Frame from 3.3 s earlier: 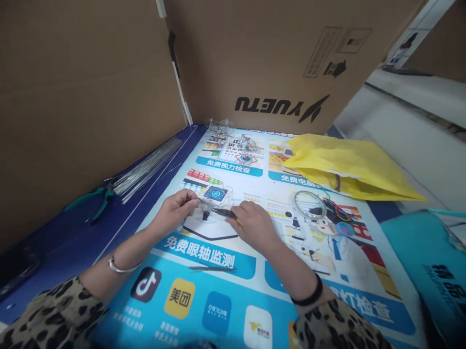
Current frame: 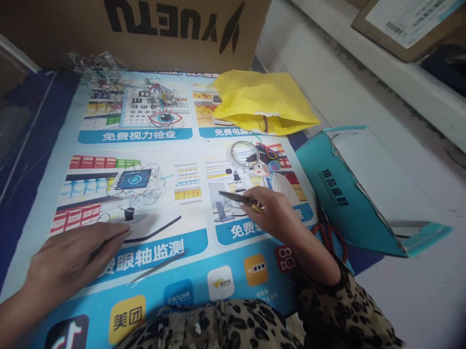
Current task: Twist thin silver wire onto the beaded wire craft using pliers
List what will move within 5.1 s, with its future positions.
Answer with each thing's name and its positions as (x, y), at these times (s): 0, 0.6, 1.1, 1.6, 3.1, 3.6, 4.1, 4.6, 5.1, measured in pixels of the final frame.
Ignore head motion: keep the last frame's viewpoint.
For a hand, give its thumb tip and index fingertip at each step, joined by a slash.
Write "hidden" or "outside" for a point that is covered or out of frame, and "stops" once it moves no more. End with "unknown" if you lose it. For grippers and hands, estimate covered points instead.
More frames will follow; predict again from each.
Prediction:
yellow-handled needle-nose pliers: (248, 202) (229, 213) (241, 222) (236, 227) (182, 237) (171, 223) (175, 216) (163, 219) (151, 251)
thin silver wire piece: hidden hidden hidden hidden (160, 256) (142, 243) (146, 238) (135, 231) (118, 227)
right hand: (246, 204)/(243, 198) (242, 217)/(229, 212) (252, 225)/(244, 225) (249, 227)/(239, 228) (161, 248)/(165, 249) (164, 232)/(161, 237) (156, 234)/(165, 236) (147, 231)/(155, 240) (145, 247)/(151, 269)

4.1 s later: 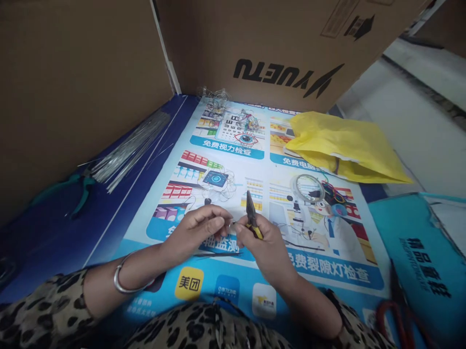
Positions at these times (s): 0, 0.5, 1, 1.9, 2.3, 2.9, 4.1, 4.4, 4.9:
yellow-handled needle-nose pliers: (253, 219) (246, 217) (232, 238) (232, 235) (233, 235) (235, 233) (229, 225) (236, 192) (236, 176)
thin silver wire piece: (229, 226) (224, 217) (216, 210) (216, 210) (217, 211) (214, 211) (217, 205) (224, 170) (227, 154)
left hand: (225, 221)/(231, 220) (220, 210)/(218, 216) (210, 208)/(212, 208) (212, 214)/(213, 213) (213, 212)/(218, 207) (218, 209)/(216, 220) (215, 205)/(222, 205) (224, 173)/(227, 173) (225, 156)/(231, 153)
right hand: (237, 226)/(239, 232) (236, 222)/(234, 231) (233, 233)/(226, 252) (234, 233)/(225, 249) (232, 234)/(226, 250) (231, 237)/(236, 253) (228, 227)/(224, 243) (235, 193)/(231, 212) (237, 175)/(230, 191)

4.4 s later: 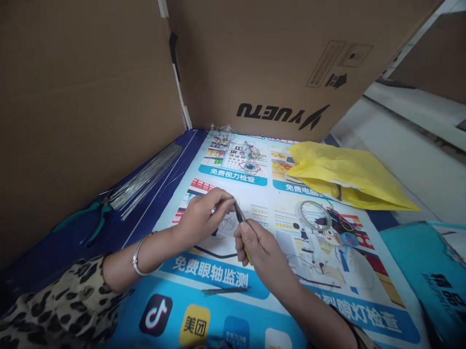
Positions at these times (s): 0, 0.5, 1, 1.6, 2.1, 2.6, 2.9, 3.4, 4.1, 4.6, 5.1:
yellow-handled needle-nose pliers: (242, 222) (241, 205) (242, 205) (242, 206) (242, 206) (242, 205) (242, 206) (244, 208) (243, 213) (255, 209) (251, 210)
thin silver wire piece: (231, 201) (233, 185) (233, 186) (233, 187) (233, 187) (234, 188) (234, 189) (235, 191) (235, 190) (231, 195) (232, 202)
left hand: (231, 204)/(234, 203) (231, 187)/(237, 183) (230, 190)/(237, 185) (231, 191)/(236, 186) (230, 191)/(235, 186) (231, 193)/(235, 188) (231, 193)/(235, 189) (232, 191)/(235, 197) (236, 184)/(235, 195) (232, 189)/(224, 203) (235, 196)/(226, 206)
right hand: (241, 223)/(238, 242) (242, 205)/(236, 220) (242, 206)/(237, 220) (242, 207)/(237, 220) (242, 207)/(237, 220) (242, 207)/(238, 221) (242, 208)/(239, 222) (243, 211)/(245, 225) (247, 211)/(240, 228) (250, 212)/(258, 211) (248, 215)/(258, 214)

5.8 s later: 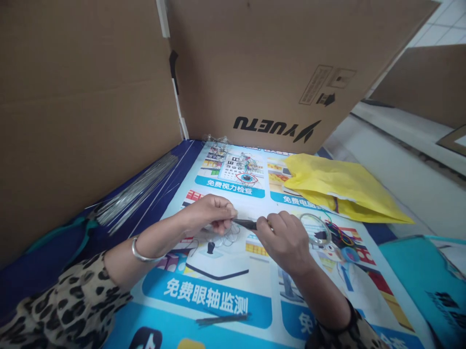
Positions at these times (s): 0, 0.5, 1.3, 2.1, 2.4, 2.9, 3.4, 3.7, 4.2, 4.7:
left hand: (239, 212)/(230, 221) (238, 212)/(227, 220) (237, 213)/(232, 221) (238, 208)/(231, 213) (241, 214)/(236, 217) (242, 215)/(234, 211) stops
right hand: (259, 223)/(260, 223) (249, 227)/(259, 226) (245, 230)/(254, 233) (260, 225)/(258, 222) (265, 224)/(262, 221) (268, 221)/(266, 218) (263, 223)/(261, 220) (261, 224)/(260, 220) stops

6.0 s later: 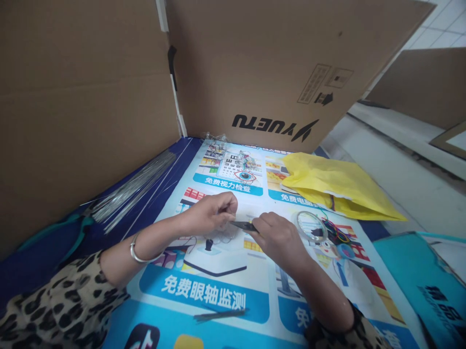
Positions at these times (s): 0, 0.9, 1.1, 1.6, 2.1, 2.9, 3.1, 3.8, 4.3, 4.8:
yellow-handled needle-nose pliers: (250, 227) (251, 224) (251, 226) (255, 232) (260, 226) (260, 220) (264, 215) (247, 224) stops
thin silver wire piece: (231, 220) (232, 217) (232, 220) (237, 225) (238, 217) (238, 210) (236, 205) stops
left hand: (232, 216)/(232, 216) (236, 214)/(231, 210) (232, 215)/(232, 217) (234, 222)/(239, 226) (235, 216)/(233, 222) (237, 210)/(233, 212) (235, 202)/(231, 204) (235, 199)/(229, 201) (237, 204)/(230, 205) (235, 205)/(231, 206)
right hand: (249, 229)/(257, 232) (249, 226)/(257, 228) (249, 229)/(257, 231) (250, 237)/(253, 234) (255, 230)/(258, 230) (255, 223)/(260, 223) (258, 217)/(262, 214) (243, 225)/(243, 240) (242, 224)/(242, 240) (240, 225)/(239, 242)

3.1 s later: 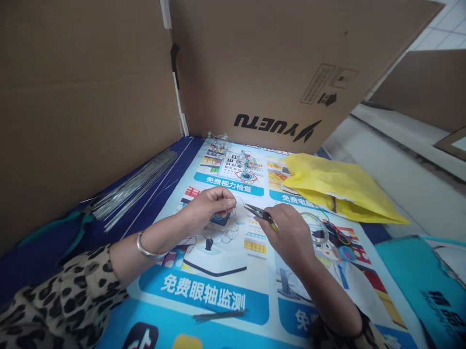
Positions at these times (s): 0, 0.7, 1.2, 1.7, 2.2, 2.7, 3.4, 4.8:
yellow-handled needle-nose pliers: (265, 215) (248, 224) (247, 224) (246, 225) (246, 227) (245, 226) (245, 229) (250, 229)
thin silver wire piece: (237, 205) (237, 204) (238, 203) (239, 203) (239, 205) (238, 205) (235, 209) (230, 219)
left hand: (236, 202)/(232, 204) (236, 199)/(230, 201) (238, 204)/(231, 205) (236, 205)/(231, 206) (235, 206)/(233, 208) (235, 207)/(234, 208) (231, 206)/(235, 213) (234, 212)/(229, 220)
right hand: (259, 218)/(263, 215) (244, 225)/(243, 240) (242, 224)/(242, 240) (241, 225)/(240, 242) (241, 225)/(239, 242) (241, 225)/(239, 242) (239, 229)/(245, 247) (249, 230)/(254, 232)

